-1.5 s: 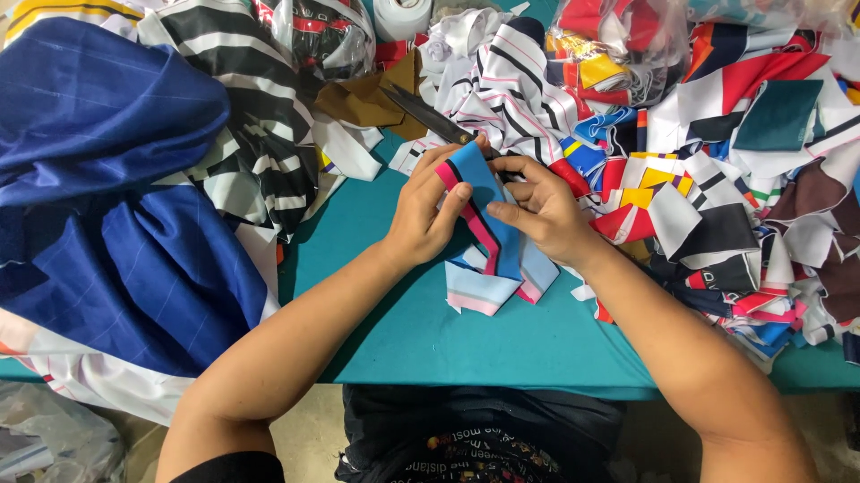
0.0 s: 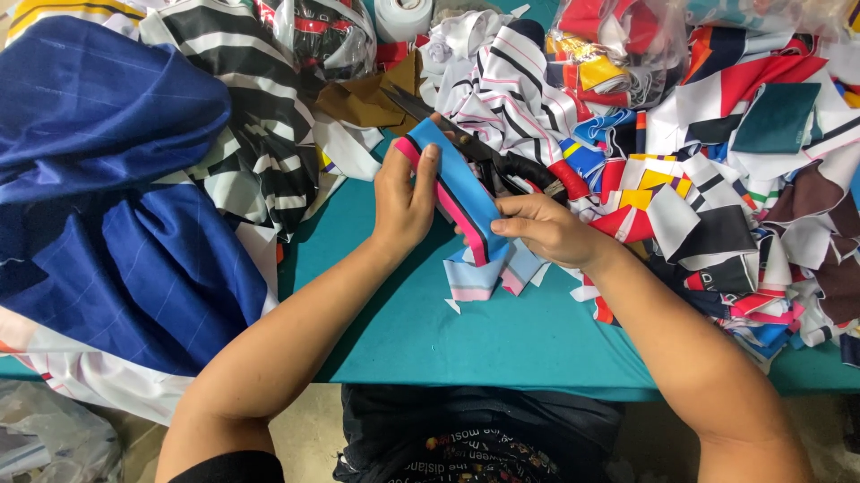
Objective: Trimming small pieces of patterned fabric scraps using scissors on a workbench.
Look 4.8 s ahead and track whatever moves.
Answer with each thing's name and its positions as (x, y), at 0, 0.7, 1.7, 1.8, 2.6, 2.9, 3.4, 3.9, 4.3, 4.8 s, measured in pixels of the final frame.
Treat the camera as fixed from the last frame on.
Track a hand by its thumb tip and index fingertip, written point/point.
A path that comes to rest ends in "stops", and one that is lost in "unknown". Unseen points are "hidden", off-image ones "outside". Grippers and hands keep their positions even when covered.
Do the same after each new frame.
blue and pink striped fabric strip: (468, 208) (473, 190) (456, 183) (467, 183) (502, 212) (490, 200) (479, 193) (482, 201) (499, 225) (513, 250)
left hand: (438, 146)/(443, 166) (426, 135)/(425, 163) (380, 110)/(378, 138) (403, 118)/(390, 144) (463, 186)/(460, 185) (439, 152)/(440, 150) (422, 145)/(426, 138) (437, 183)/(456, 142) (483, 197)/(477, 190) (507, 205)/(521, 190)
right hand: (485, 222)/(472, 240) (504, 179)/(512, 203) (504, 221)/(499, 246) (509, 193)/(502, 223) (517, 187)/(485, 201) (511, 197)/(481, 211) (503, 206)/(512, 235) (500, 201)/(516, 229) (506, 202)/(502, 227) (510, 225)/(501, 239)

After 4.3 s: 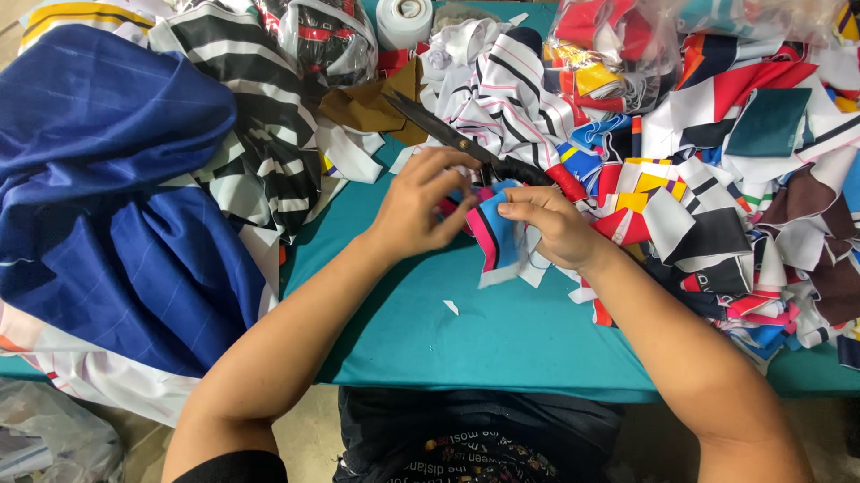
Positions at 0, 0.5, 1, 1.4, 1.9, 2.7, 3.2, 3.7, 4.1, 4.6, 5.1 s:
blue and pink striped fabric strip: (494, 228) (508, 253) (499, 233) (496, 228) (486, 204) (490, 223) (480, 220) (484, 213) (490, 207) (475, 226) (471, 214)
left hand: (479, 201)/(473, 193) (501, 208)/(515, 194) (490, 205)/(484, 212) (484, 203)/(485, 206) (471, 182)/(471, 190) (481, 215)/(472, 215) (484, 206)/(474, 213) (483, 211)/(473, 211) (484, 207)/(474, 212) (484, 213)/(493, 210) (467, 201)/(475, 197)
right hand: (502, 206)/(498, 230) (506, 228)/(497, 242) (503, 208)/(504, 223) (499, 206)/(495, 216) (510, 187)/(504, 185) (494, 202)/(493, 201) (491, 198)/(493, 196) (496, 196)/(497, 195) (506, 182)/(505, 181) (499, 193)/(499, 191) (506, 182)/(503, 186)

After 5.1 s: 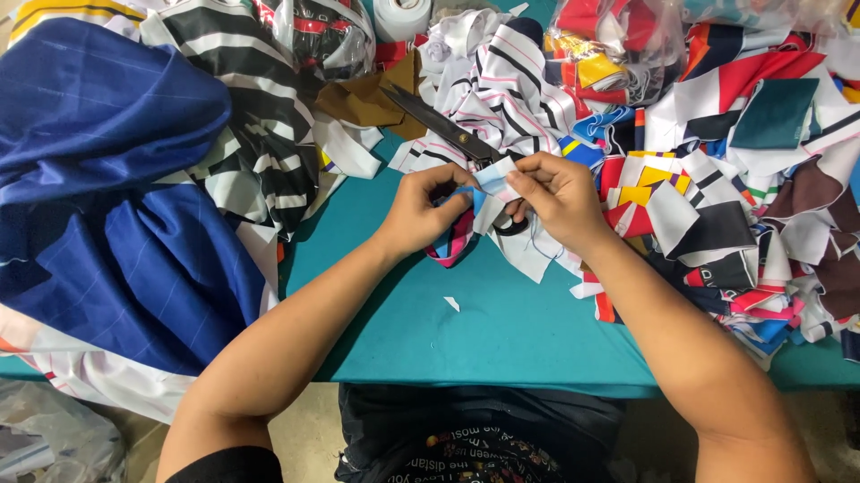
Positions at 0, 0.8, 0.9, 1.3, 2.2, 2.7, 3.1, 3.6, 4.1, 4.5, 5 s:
blue and pink striped fabric strip: (473, 208) (451, 217) (454, 221) (470, 218) (468, 212) (465, 212) (490, 196) (495, 179) (539, 239) (537, 232) (477, 156)
left hand: (468, 194)/(477, 191) (456, 186)/(468, 175) (459, 195)/(474, 181) (464, 203)/(482, 194) (479, 198)/(465, 213) (482, 195)/(466, 211) (487, 198)/(472, 221) (423, 197)/(408, 202) (465, 248)/(445, 241) (457, 248)/(452, 239) (328, 138)/(328, 121)
right hand: (508, 175)/(505, 179) (538, 161)/(542, 126) (507, 183)/(508, 145) (499, 192)/(497, 184) (495, 187)/(495, 188) (498, 186)/(497, 189) (552, 140)/(547, 139) (611, 108)/(607, 108) (600, 113)/(597, 118) (598, 112)/(594, 115) (636, 101)/(633, 111)

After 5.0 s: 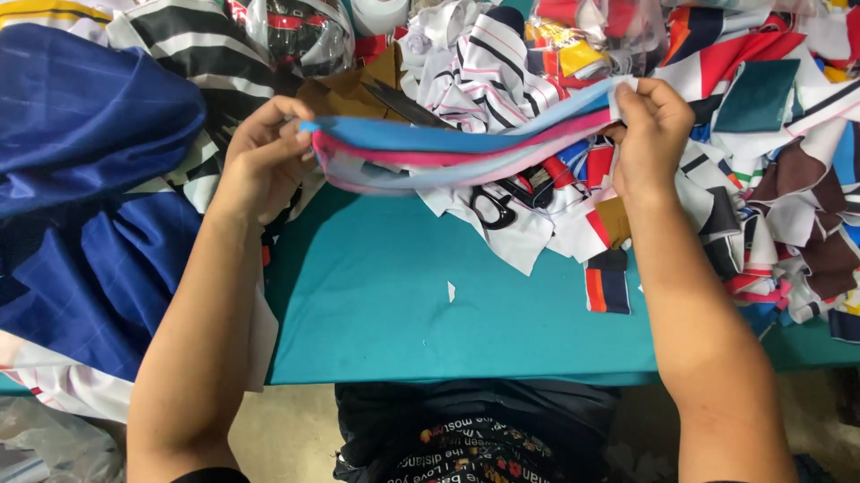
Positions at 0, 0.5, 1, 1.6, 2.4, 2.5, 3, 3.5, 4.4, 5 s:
blue and pink striped fabric strip: (464, 150) (470, 187) (498, 161) (506, 161) (499, 163) (502, 164) (502, 165) (502, 177) (435, 229) (394, 250)
left hand: (310, 137)/(309, 121) (350, 193)/(363, 175) (366, 221)/(358, 226) (372, 216)/(357, 226) (374, 220)/(362, 210) (377, 226)/(370, 209) (379, 234)/(375, 219) (373, 247)/(386, 214) (401, 229)/(411, 246) (400, 199)/(393, 243)
right hand: (623, 89)/(620, 99) (604, 107)/(606, 110) (644, 91)/(644, 95) (651, 88)/(652, 93) (648, 88)/(651, 91) (650, 88)/(651, 93) (647, 89)/(650, 92) (651, 88)/(654, 92) (453, 183)/(449, 171) (401, 234)/(395, 229)

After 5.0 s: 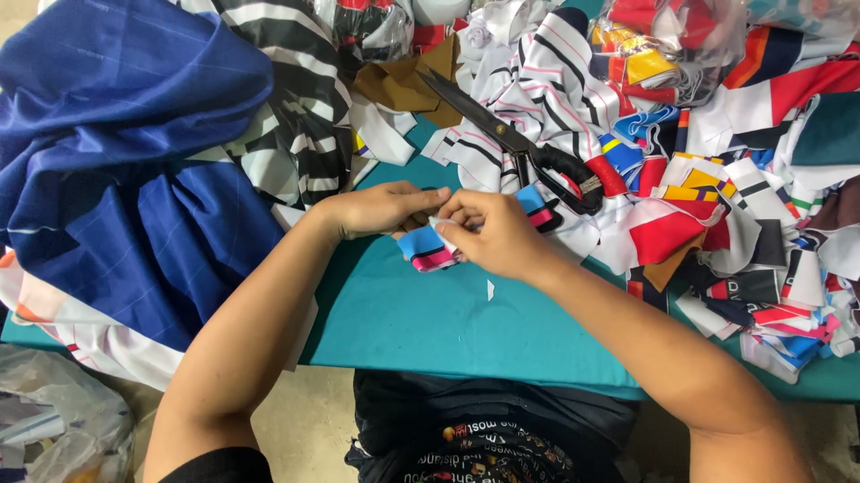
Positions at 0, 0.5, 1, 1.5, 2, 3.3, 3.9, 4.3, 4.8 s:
blue and pink striped fabric strip: (437, 244) (474, 233) (460, 239) (460, 236) (486, 212) (486, 208) (481, 196) (476, 186) (474, 182)
left hand: (448, 193)/(435, 237) (444, 240)/(455, 241) (434, 250)/(466, 239) (436, 250)/(466, 244) (459, 211)/(455, 220) (433, 198)/(433, 195) (425, 191)/(425, 178) (419, 181)/(417, 172) (421, 178)/(420, 167)
right hand: (446, 229)/(440, 223) (508, 235)/(497, 200) (484, 217)/(466, 198) (494, 216)/(493, 214) (525, 202)/(526, 204) (534, 211)/(531, 209) (533, 192)/(530, 194) (523, 193)/(523, 189) (518, 185)/(520, 178)

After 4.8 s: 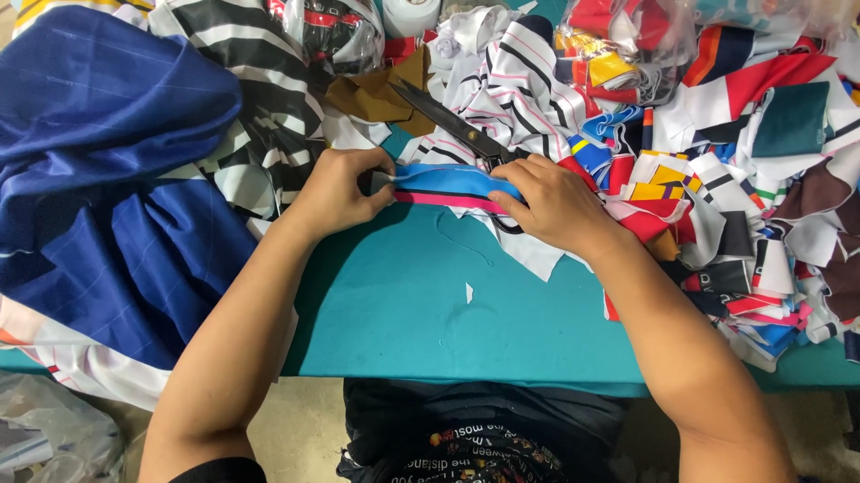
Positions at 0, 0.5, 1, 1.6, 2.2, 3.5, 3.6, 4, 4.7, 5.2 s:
blue and pink striped fabric strip: (450, 186) (465, 185) (507, 197) (525, 194) (511, 198) (480, 236) (479, 239) (482, 231) (485, 238) (484, 229)
left hand: (398, 185)/(396, 174) (401, 194)/(410, 164) (462, 245)/(488, 228) (496, 228)/(515, 218) (471, 238)/(502, 205) (469, 238)/(483, 236) (469, 238)/(479, 238) (474, 208)/(481, 216) (468, 237)/(479, 233) (464, 222)/(472, 218)
right hand: (492, 188)/(495, 181) (525, 164)/(520, 157) (542, 147)/(546, 143) (539, 147)/(545, 140) (544, 148)/(546, 148) (488, 231)/(479, 210) (485, 232)/(478, 214) (486, 223)/(485, 206) (475, 240)/(493, 233) (472, 230)/(483, 226)

